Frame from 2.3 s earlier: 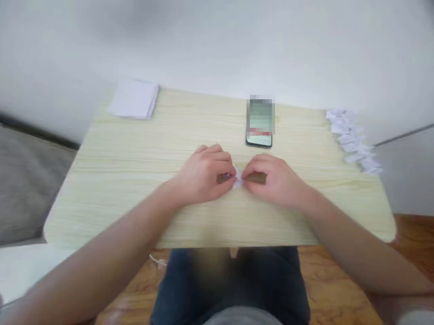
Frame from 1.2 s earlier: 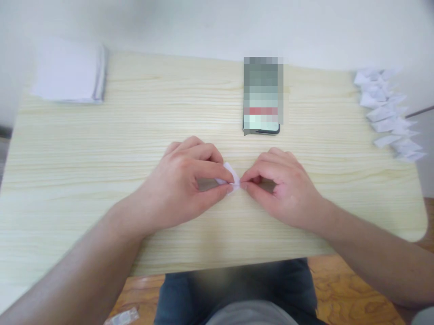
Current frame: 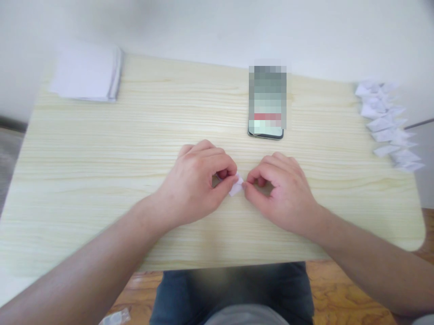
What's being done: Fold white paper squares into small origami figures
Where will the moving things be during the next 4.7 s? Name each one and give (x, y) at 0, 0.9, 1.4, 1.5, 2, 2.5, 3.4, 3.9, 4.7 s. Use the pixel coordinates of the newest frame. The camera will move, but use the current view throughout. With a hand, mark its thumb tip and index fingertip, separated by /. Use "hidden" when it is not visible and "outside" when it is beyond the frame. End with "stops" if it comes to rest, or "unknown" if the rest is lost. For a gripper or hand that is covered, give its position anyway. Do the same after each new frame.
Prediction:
small folded white paper: (235, 185) (233, 184) (235, 186) (235, 183) (239, 177) (245, 187) (250, 170) stops
left hand: (233, 178)/(231, 180) (225, 176)/(234, 175) (226, 182)/(232, 181) (227, 181)/(230, 180) (237, 179)/(242, 172) (242, 182)/(241, 189) (237, 175)/(242, 177) (237, 175)/(237, 177) (241, 171)/(236, 174)
right hand: (249, 183)/(252, 187) (250, 182)/(249, 185) (249, 182)/(251, 180) (248, 184)/(250, 180) (253, 181)/(255, 183) (256, 184)/(255, 189) (265, 172)/(258, 174) (257, 173)/(257, 178) (256, 171)/(262, 177)

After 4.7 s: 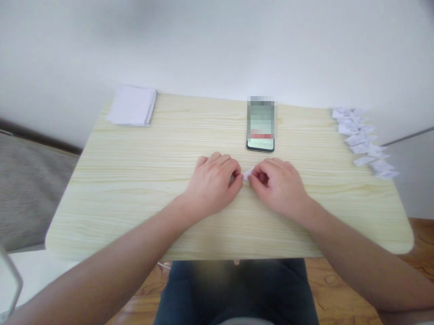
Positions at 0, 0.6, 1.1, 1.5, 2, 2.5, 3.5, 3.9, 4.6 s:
left hand: (240, 176)/(237, 179) (239, 176)/(238, 175) (240, 177)/(246, 179) (242, 179)/(245, 178) (243, 174)/(243, 172) (243, 172)/(246, 173) (240, 180)/(252, 176) (237, 178)/(248, 171) (242, 183)/(245, 168)
right hand: (253, 177)/(257, 181) (253, 177)/(254, 177) (253, 177)/(252, 179) (262, 180)/(250, 171) (256, 184)/(249, 173) (258, 180)/(251, 169) (262, 176)/(256, 177) (261, 176)/(253, 171) (251, 185)/(251, 170)

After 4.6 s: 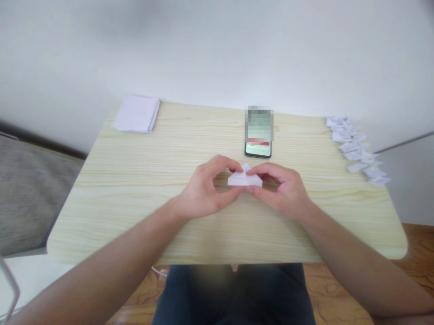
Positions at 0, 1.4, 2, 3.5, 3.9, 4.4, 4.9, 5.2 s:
left hand: (239, 188)/(243, 174) (239, 190)/(243, 175) (241, 191)/(245, 174) (238, 184)/(240, 180) (242, 180)/(237, 185) (241, 180)/(238, 191) (241, 183)/(234, 195) (244, 187)/(234, 198)
right hand: (248, 191)/(248, 175) (249, 191)/(248, 175) (252, 187)/(247, 176) (251, 181)/(256, 176) (256, 177)/(255, 165) (252, 181)/(251, 184) (261, 168)/(262, 182) (254, 179)/(254, 176)

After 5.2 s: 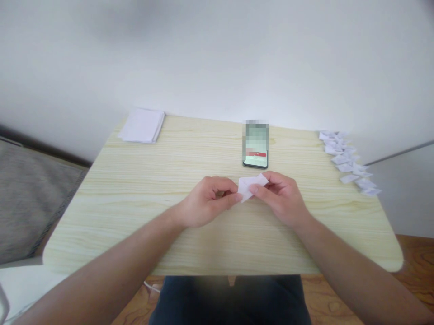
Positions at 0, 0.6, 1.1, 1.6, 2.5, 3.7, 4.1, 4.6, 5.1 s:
small folded white paper: (250, 186) (246, 195) (245, 182) (245, 178) (243, 183) (244, 188) (247, 191) (245, 186) (244, 186)
left hand: (242, 197)/(232, 208) (243, 194)/(240, 191) (238, 185)/(235, 181) (239, 189)/(236, 185) (241, 190)/(234, 189) (241, 191)/(236, 186) (243, 193)/(240, 187) (241, 189)/(236, 198) (239, 185)/(228, 198)
right hand: (251, 190)/(251, 187) (245, 197)/(246, 197) (253, 188)/(253, 183) (250, 192)/(252, 182) (249, 190)/(254, 190) (246, 194)/(250, 179) (246, 199)/(250, 182) (250, 193)/(246, 175) (253, 188)/(251, 184)

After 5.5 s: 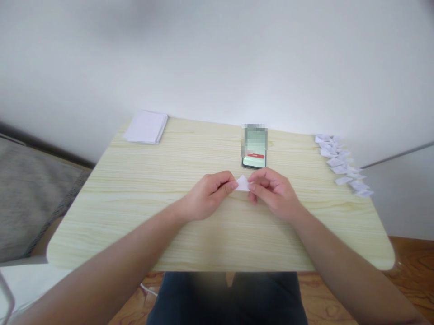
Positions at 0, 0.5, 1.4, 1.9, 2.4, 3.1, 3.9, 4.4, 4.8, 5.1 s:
small folded white paper: (243, 184) (248, 184) (242, 195) (243, 196) (246, 196) (247, 194) (249, 198) (247, 194) (245, 189) (243, 192)
left hand: (239, 184)/(229, 194) (240, 188)/(236, 199) (242, 192)/(240, 191) (244, 194)/(240, 194) (242, 195)/(241, 192) (242, 195)/(241, 185) (246, 198)/(242, 190) (243, 190)/(238, 191) stops
right hand: (250, 187)/(249, 183) (248, 191)/(248, 176) (249, 200)/(249, 182) (249, 202)/(248, 180) (248, 199)/(246, 180) (246, 192)/(246, 181) (245, 194)/(245, 195) (250, 189)/(246, 189) stops

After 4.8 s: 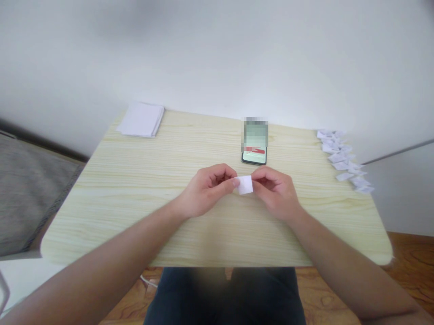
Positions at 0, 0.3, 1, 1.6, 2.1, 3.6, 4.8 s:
left hand: (239, 182)/(237, 185) (240, 184)/(236, 187) (237, 187)/(239, 175) (239, 192)/(241, 190) (241, 194)/(240, 192) (238, 184)/(234, 183) (240, 185)/(237, 190)
right hand: (248, 182)/(249, 185) (247, 186)/(247, 188) (247, 185)/(248, 187) (246, 184)/(249, 187) (243, 190)/(249, 191) (243, 188)/(250, 186) (244, 194)/(246, 175)

